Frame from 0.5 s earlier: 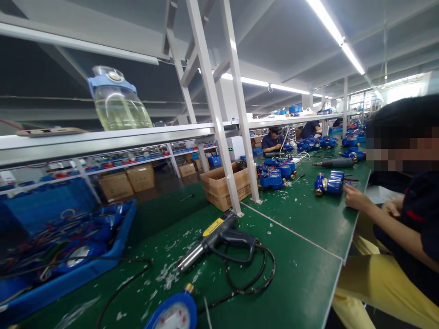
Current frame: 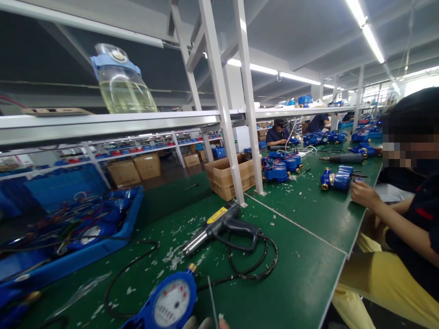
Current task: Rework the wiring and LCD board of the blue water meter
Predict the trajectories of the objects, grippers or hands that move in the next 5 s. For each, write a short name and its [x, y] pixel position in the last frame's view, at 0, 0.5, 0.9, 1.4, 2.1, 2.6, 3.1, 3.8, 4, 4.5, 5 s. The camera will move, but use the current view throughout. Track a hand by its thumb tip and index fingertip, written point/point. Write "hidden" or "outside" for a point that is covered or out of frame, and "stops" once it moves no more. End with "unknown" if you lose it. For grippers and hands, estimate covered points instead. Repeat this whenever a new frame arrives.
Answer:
screwdriver with black and orange handle: [214, 309] outside [239, 328] outside stops
black heat gun with yellow label: [219, 224] [219, 224] [219, 224] [219, 224] [227, 227] [228, 225] [254, 220] [243, 241] [240, 244] [237, 249] [239, 250]
right hand: [336, 198]/[329, 194] outside outside/[239, 328] [248, 275]/[248, 249] [242, 238]/[247, 228] [241, 234]/[247, 224] [262, 247]/[276, 216] [256, 276]/[269, 241] [252, 280]/[267, 244] [250, 289]/[268, 250] [252, 291]/[271, 252]

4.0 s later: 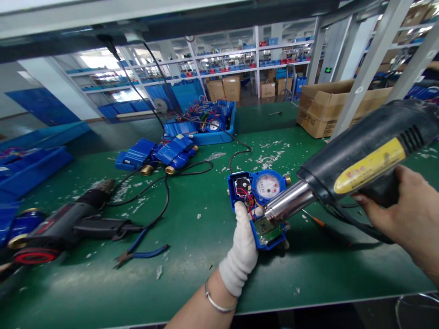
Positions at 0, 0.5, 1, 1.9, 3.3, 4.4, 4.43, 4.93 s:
black heat gun with yellow label: [365, 157] [364, 160] [369, 161] [366, 160] [363, 159] [360, 157] [360, 157] [344, 146]
left hand: [241, 202]/[278, 206] [242, 203]/[280, 202] [244, 203]/[281, 209] [245, 203]/[280, 213] [245, 203]/[282, 213] [245, 203]/[283, 216] [245, 204]/[283, 216] [244, 199]/[275, 206]
right hand: [355, 194]/[386, 175] [352, 198]/[386, 181] [356, 200]/[391, 184] [349, 201]/[390, 178] [347, 202]/[387, 178] [351, 194]/[387, 170] [351, 193]/[388, 169] [347, 178]/[367, 159]

